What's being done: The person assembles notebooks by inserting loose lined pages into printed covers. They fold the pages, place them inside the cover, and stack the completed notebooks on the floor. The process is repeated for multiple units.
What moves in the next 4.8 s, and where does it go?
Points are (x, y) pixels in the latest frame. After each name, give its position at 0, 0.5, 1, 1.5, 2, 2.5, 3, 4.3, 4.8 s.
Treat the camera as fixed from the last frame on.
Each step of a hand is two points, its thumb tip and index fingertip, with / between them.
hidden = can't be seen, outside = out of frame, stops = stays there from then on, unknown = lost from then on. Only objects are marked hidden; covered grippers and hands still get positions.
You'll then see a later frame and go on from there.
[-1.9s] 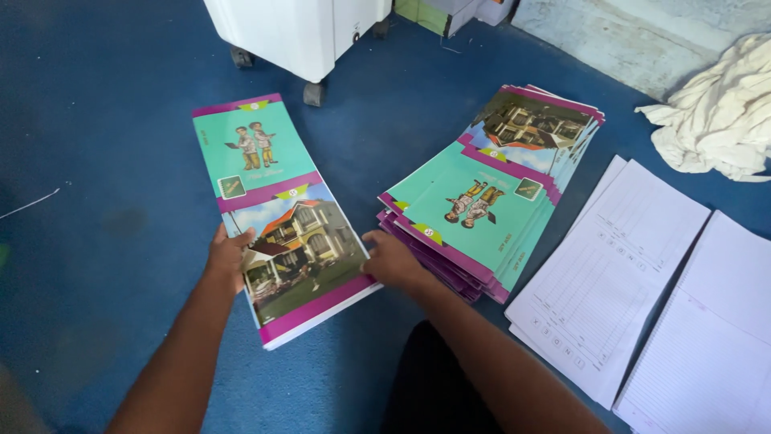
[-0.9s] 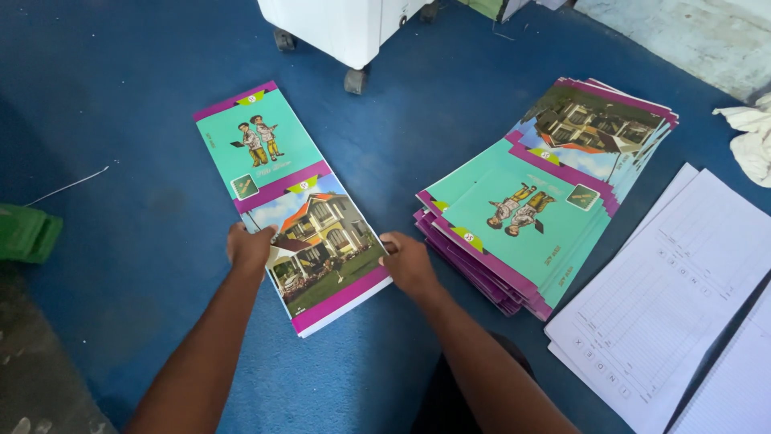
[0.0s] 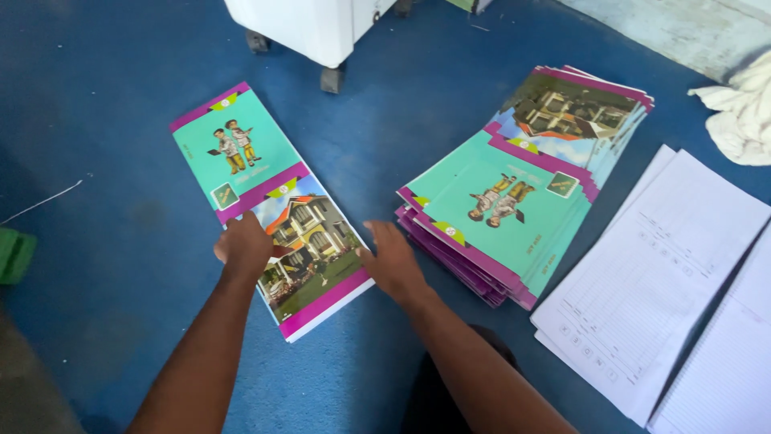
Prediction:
printed index and picture sheet: (654, 280) (654, 280) (654, 280) (654, 280) (658, 278) (653, 278) (669, 303) (738, 348) (768, 358)
left hand: (274, 246)/(249, 223) (404, 201)/(401, 186) (561, 243)/(570, 240) (584, 285)/(594, 280) (584, 282)/(595, 278) (590, 279)/(589, 277) (588, 345)/(585, 325) (662, 422)/(675, 396) (668, 424)/(698, 400)
right hand: (361, 252)/(369, 224) (463, 234)/(461, 212) (613, 289)/(614, 274) (571, 345)/(589, 324) (579, 342)/(582, 333) (623, 324)/(624, 338) (770, 394)/outside outside outside

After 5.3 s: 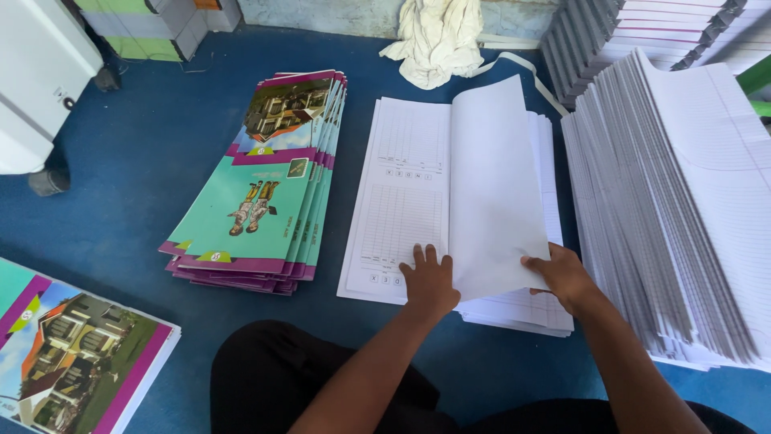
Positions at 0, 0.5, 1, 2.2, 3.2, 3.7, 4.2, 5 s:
printed index and picture sheet: (494, 199) (500, 199) (516, 193) (589, 192) (478, 160) (419, 196) (416, 202) (412, 201)
left hand: (450, 292)/(443, 259) (434, 284)/(427, 254) (425, 284)/(417, 267) (454, 193)/(462, 184) (366, 165)/(369, 152) (337, 204)/(325, 187) (428, 287)/(424, 247) (426, 263)/(419, 267)
right hand: (523, 256)/(527, 257) (561, 232)/(563, 226) (626, 166)/(626, 157) (745, 219)/(732, 220) (588, 240)/(585, 238) (495, 271)/(504, 267) (488, 263)/(493, 260) (452, 321)/(455, 288)

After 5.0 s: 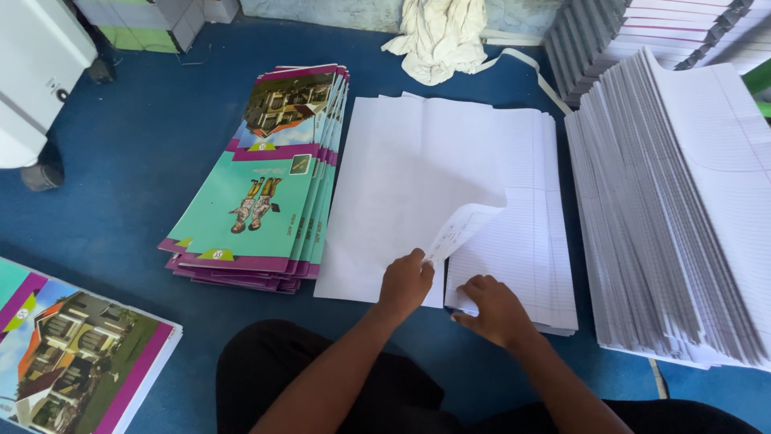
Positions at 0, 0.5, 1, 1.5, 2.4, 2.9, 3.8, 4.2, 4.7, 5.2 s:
printed index and picture sheet: (416, 199) (406, 202) (408, 200) (462, 188) stops
folded lined sheet: (516, 219) (503, 223) (514, 215) (550, 222) (606, 182) (656, 176) (716, 177) (724, 167) (578, 145) (435, 171)
left hand: (429, 262)/(423, 266) (427, 261)/(418, 260) (451, 277)/(445, 309) (509, 308)/(506, 316) (543, 306)/(559, 287) (524, 327)/(544, 297) (576, 248)/(576, 250) (590, 204)/(586, 197) (460, 157)/(454, 139) (354, 188)/(341, 173)
right hand: (456, 320)/(459, 288) (469, 293)/(472, 290) (477, 287)/(492, 296) (591, 239)/(589, 247) (669, 231)/(661, 241) outside/(769, 191) outside outside (736, 211)/(726, 231) (528, 253)/(529, 263)

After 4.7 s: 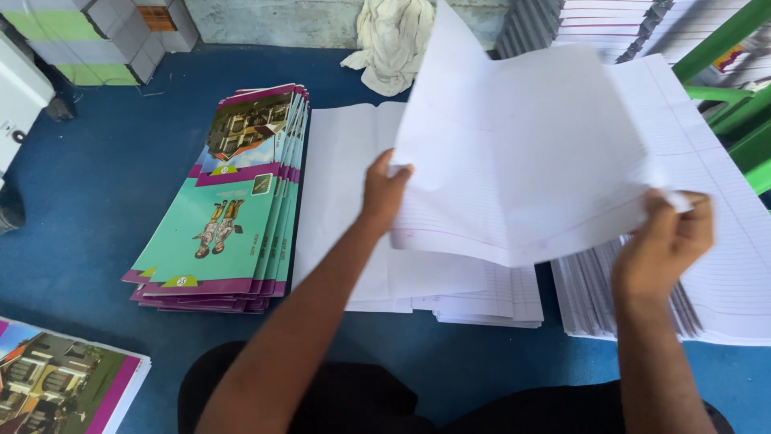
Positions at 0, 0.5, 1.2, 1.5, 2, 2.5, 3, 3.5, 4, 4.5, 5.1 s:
printed index and picture sheet: (349, 193) (349, 193) (349, 193) (349, 193) (363, 202) (363, 214) (376, 219) (379, 230) (385, 228) (400, 224) (417, 219)
folded lined sheet: (504, 151) (386, 184) (380, 200) (382, 198) (397, 204) (397, 209) (401, 208) (402, 210) (403, 210) (412, 208) (420, 207)
left hand: (412, 167)/(407, 150) (316, 205)/(303, 190) (313, 228)/(299, 209) (314, 231)/(300, 212) (326, 239)/(315, 221) (333, 252)/(311, 237) (324, 266)/(304, 258) (342, 286)/(315, 285) (343, 284)/(337, 290) (341, 273)/(337, 277) (341, 269)/(338, 273)
right hand: (661, 200)/(654, 219) (488, 254)/(490, 264) (467, 282)/(489, 271) (462, 278)/(480, 271) (491, 271)/(503, 282) (494, 276)/(502, 284) (502, 258)/(503, 267) (508, 264)/(511, 273) (508, 274)/(514, 279) (513, 279)/(521, 283) (507, 257)/(526, 241)

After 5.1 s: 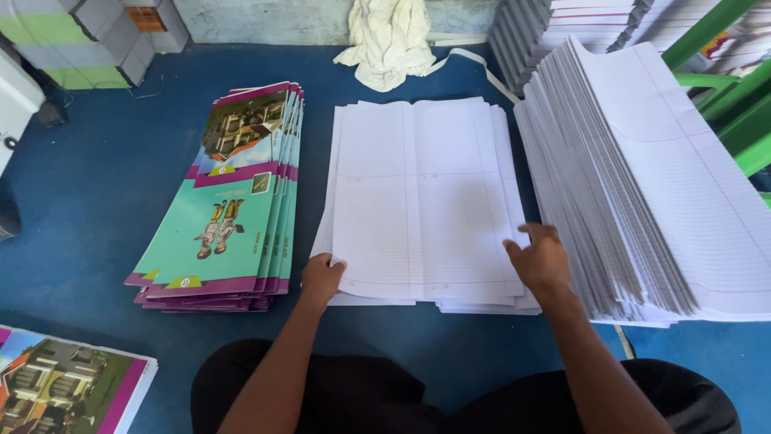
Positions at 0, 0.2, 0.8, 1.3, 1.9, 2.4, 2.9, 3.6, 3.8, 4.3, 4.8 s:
printed index and picture sheet: (419, 205) (418, 205) (417, 205) (415, 205) (414, 207) (409, 207) (408, 208) (408, 209) (411, 209) (397, 208) (391, 203)
folded lined sheet: (419, 199) (418, 199) (417, 199) (415, 199) (414, 200) (409, 201) (408, 202) (408, 203) (411, 203) (399, 198) (385, 192)
folded bundle of lined pages: (675, 169) (675, 169) (675, 169) (660, 148) (660, 165) (654, 172) (649, 175) (633, 169) (629, 152) (495, 162) (444, 183)
left hand: (343, 263)/(341, 267) (342, 262)/(343, 265) (343, 262)/(342, 263) (343, 260)/(342, 260) (341, 260)/(341, 262) (335, 255)/(335, 261) (336, 254)/(337, 261) (337, 255)/(338, 261) (338, 253)/(339, 260) (338, 250)/(336, 251) (352, 240)/(350, 242)
right hand: (507, 243)/(524, 227) (526, 215)/(533, 194) (623, 197)/(648, 189) (634, 173)/(636, 174) (655, 190)/(715, 207) (643, 196)/(681, 212) (647, 200)/(682, 223) (669, 191)/(662, 209) (672, 168)/(672, 166) (539, 174)/(543, 173) (483, 198)/(486, 195)

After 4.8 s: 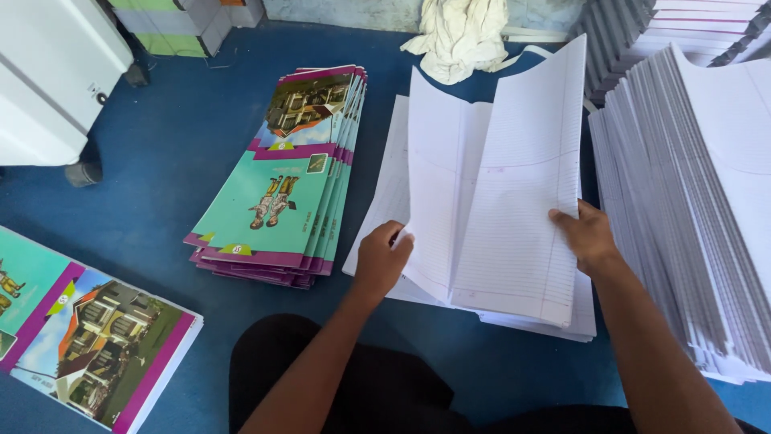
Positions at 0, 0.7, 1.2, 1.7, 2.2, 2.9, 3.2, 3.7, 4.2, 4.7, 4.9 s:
printed index and picture sheet: (458, 205) (497, 174) (511, 206) (513, 205) (505, 209) (498, 205) (496, 209) (493, 214) (497, 220) (508, 221) (508, 224)
folded bundle of lined pages: (524, 193) (534, 226) hidden hidden hidden hidden hidden hidden hidden hidden hidden
left hand: (411, 237)/(407, 238) (502, 258)/(489, 260) (450, 255)/(439, 246) (457, 257)/(460, 259) (458, 261)/(462, 267) (454, 254)/(462, 259) (455, 262)/(447, 238) (442, 248)/(449, 253) (449, 258)/(453, 260) (398, 229)/(399, 227) (327, 206)/(320, 194)
right hand: (555, 212)/(557, 209) (541, 224)/(542, 221) (544, 233)/(546, 224) (544, 229)/(540, 224) (538, 233)/(533, 236) (540, 227)/(532, 230) (545, 227)/(536, 229) (522, 241)/(530, 238) (518, 249)/(516, 252) (531, 255)/(534, 252) (528, 258)/(534, 255)

